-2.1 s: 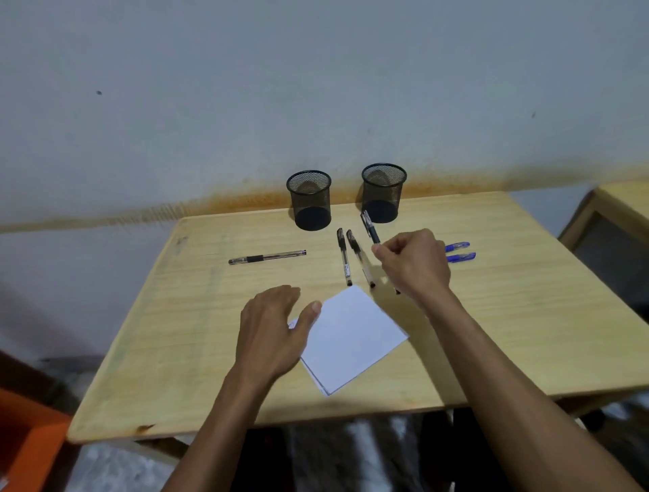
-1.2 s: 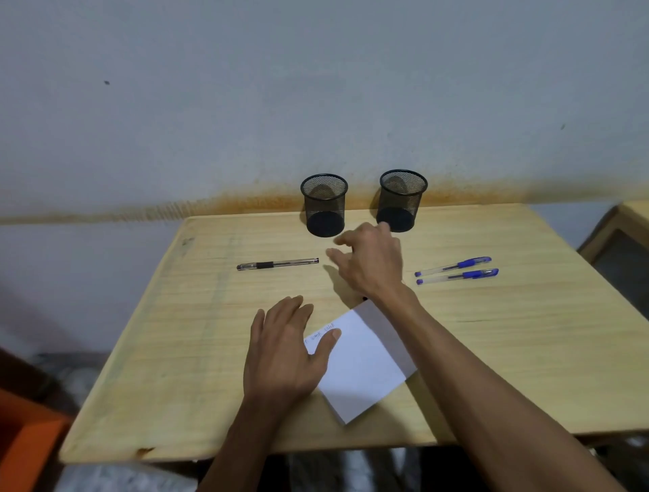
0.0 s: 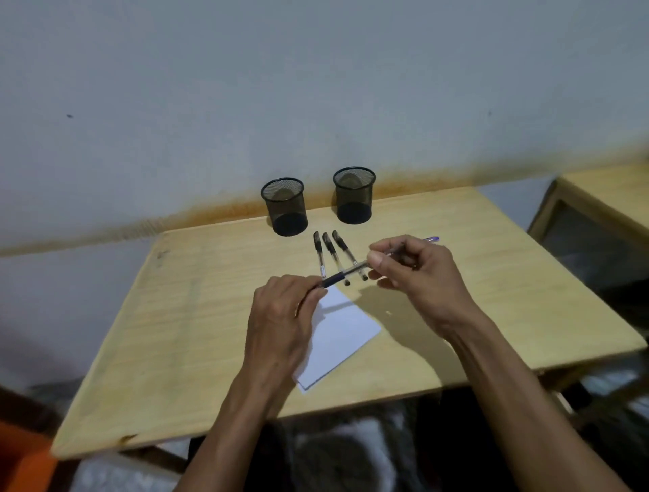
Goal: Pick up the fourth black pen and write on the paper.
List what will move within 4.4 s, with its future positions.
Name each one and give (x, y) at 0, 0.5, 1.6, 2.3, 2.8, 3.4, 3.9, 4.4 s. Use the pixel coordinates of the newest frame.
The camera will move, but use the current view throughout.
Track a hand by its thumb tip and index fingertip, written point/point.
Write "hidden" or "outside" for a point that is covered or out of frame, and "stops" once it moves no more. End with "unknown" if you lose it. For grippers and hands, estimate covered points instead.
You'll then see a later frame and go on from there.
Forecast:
black gel pen: (353, 270) (406, 226) (345, 280) (332, 285) (334, 285) (337, 282) (343, 287) (341, 290)
black pen cap: (318, 286) (288, 277) (252, 293) (252, 293) (252, 293) (252, 293) (252, 293) (259, 287)
left hand: (316, 293)/(319, 283) (276, 284)/(285, 280) (297, 325)/(289, 305) (295, 330)/(289, 312) (294, 330)/(289, 311) (297, 329)/(288, 310) (290, 318)/(283, 305) (252, 294)/(252, 300)
right hand: (371, 259)/(371, 255) (384, 228)/(380, 232) (315, 296)/(323, 289) (304, 306)/(310, 303) (308, 309)/(315, 305) (311, 302)/(317, 301) (311, 293)/(316, 294) (310, 295)/(320, 297)

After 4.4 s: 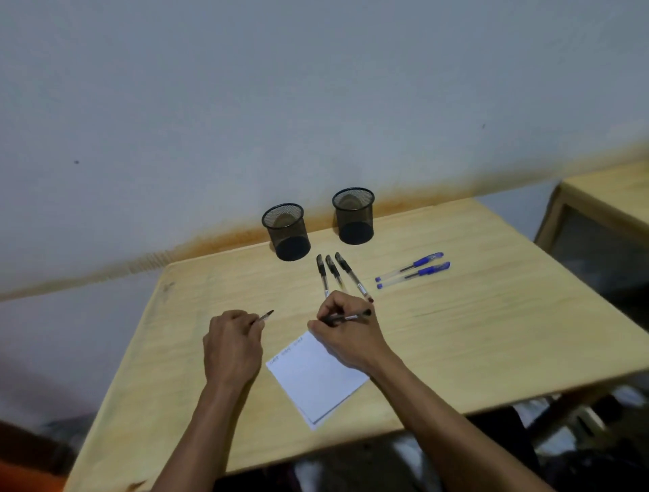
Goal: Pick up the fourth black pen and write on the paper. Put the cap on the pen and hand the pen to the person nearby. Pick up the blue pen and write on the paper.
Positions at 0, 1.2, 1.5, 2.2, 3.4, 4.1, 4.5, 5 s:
black gel pen: (346, 317) (452, 289) (511, 270) outside hidden hidden hidden hidden
black pen cap: (264, 317) (393, 300) (457, 282) hidden hidden hidden hidden hidden
left hand: (257, 324)/(258, 330) (385, 299)/(395, 297) (448, 284)/(465, 281) (630, 307)/(604, 286) (633, 337)/(588, 297) (599, 328)/(578, 301) (445, 300)/(439, 280) (321, 340)/(301, 332)
right hand: (315, 323)/(325, 325) (415, 287)/(418, 294) (510, 278)/(512, 298) outside outside outside (501, 290)/(500, 278) (417, 275)/(411, 266)

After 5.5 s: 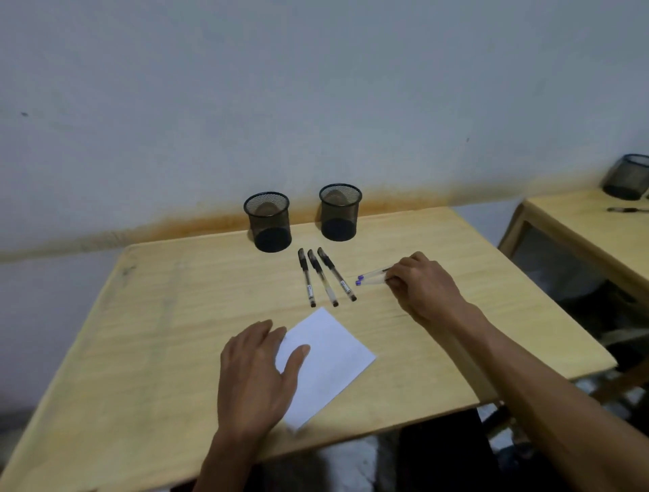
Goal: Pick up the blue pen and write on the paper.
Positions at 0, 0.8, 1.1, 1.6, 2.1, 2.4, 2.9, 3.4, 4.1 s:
blue gel pen: (384, 279) (362, 309) (348, 309) (389, 254) (349, 298) (355, 318) (343, 319) stops
blue pen cap: hidden (327, 335) (308, 336) (248, 323) (266, 310) (254, 314) stops
left hand: (299, 350)/(282, 339) (303, 347)/(294, 332) (317, 336)/(308, 319) (243, 326)/(250, 336) (263, 308)/(251, 317) (289, 347)/(287, 339) (294, 360)/(291, 348) stops
right hand: (392, 280)/(393, 281) (357, 307)/(363, 301) (340, 305)/(337, 306) (378, 251)/(375, 252) (337, 294)/(334, 300) (321, 329)/(326, 326) (309, 341)/(317, 336) stops

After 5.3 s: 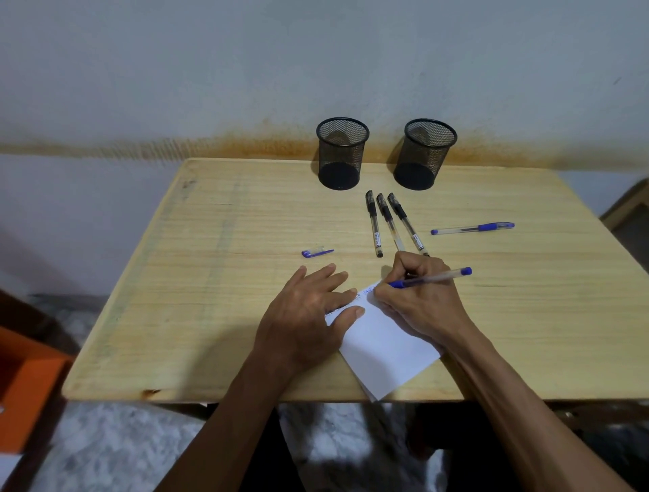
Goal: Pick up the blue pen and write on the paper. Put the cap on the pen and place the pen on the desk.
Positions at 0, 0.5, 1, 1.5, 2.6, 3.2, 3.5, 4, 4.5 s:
blue gel pen: (425, 279) (457, 264) (495, 285) (511, 264) (460, 266) (422, 260) (441, 226) (426, 221) (436, 227)
blue pen cap: (316, 253) (316, 253) (324, 256) (383, 264) (388, 278) (378, 248) (417, 196) (420, 206) (429, 203)
left hand: (355, 310)/(351, 293) (355, 290)/(346, 272) (318, 256)/(316, 270) (388, 271)/(393, 263) (402, 283)/(413, 272) (391, 257)/(397, 243) (370, 255)/(345, 221) (347, 269)/(325, 262) (348, 271)/(324, 261)
right hand: (380, 292)/(396, 293) (401, 266)/(411, 265) (443, 281)/(447, 276) (468, 260)/(473, 256) (421, 264)/(423, 272) (426, 259)/(424, 258) (442, 227)/(445, 235) (433, 227)/(439, 231) (479, 224)/(478, 207)

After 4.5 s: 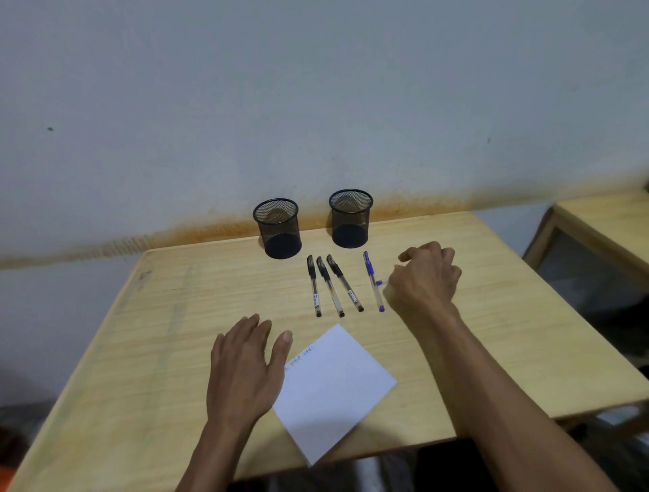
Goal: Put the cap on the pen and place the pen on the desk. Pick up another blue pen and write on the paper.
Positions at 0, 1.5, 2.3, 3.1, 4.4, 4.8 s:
blue gel pen: (386, 281) (420, 242) (388, 305) (348, 330) (352, 327) (351, 326)
left hand: (284, 336)/(269, 329) (261, 339)/(266, 334) (270, 315)/(256, 304) (301, 367)/(306, 346) stops
right hand: (402, 272)/(401, 257) (401, 237)/(395, 246) (375, 296)/(368, 308) (325, 346)/(335, 343) (333, 343)/(342, 340) (334, 341)/(343, 338)

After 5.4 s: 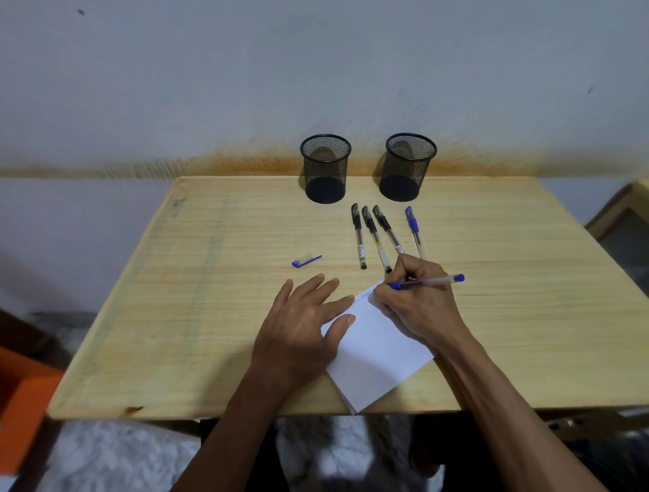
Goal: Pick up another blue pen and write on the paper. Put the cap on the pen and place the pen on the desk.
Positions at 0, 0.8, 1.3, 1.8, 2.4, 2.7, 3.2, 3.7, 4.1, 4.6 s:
blue gel pen: (421, 282) (485, 285) (480, 300) (491, 269) (454, 273) (462, 272) (447, 271) (430, 277) (452, 234) (448, 235)
blue pen cap: (306, 261) (306, 261) (309, 259) (349, 260) (367, 288) (379, 288) (370, 284) (381, 260) (436, 208) (438, 221)
left hand: (346, 316)/(349, 298) (317, 282)/(311, 266) (306, 261)/(304, 261) (347, 266)/(351, 258) (365, 293)/(380, 283) (390, 293)/(395, 284) (379, 290)/(385, 279) (399, 263)/(405, 257) (383, 245)/(373, 218) (376, 257)/(363, 233)
right hand: (382, 294)/(394, 294) (428, 271)/(438, 276) (439, 298)/(450, 293) (455, 263)/(456, 259) (440, 277)/(429, 270) (443, 280)/(430, 273) (478, 267)/(492, 254) (426, 279)/(427, 273) (454, 230)/(450, 244) (453, 228)/(456, 244)

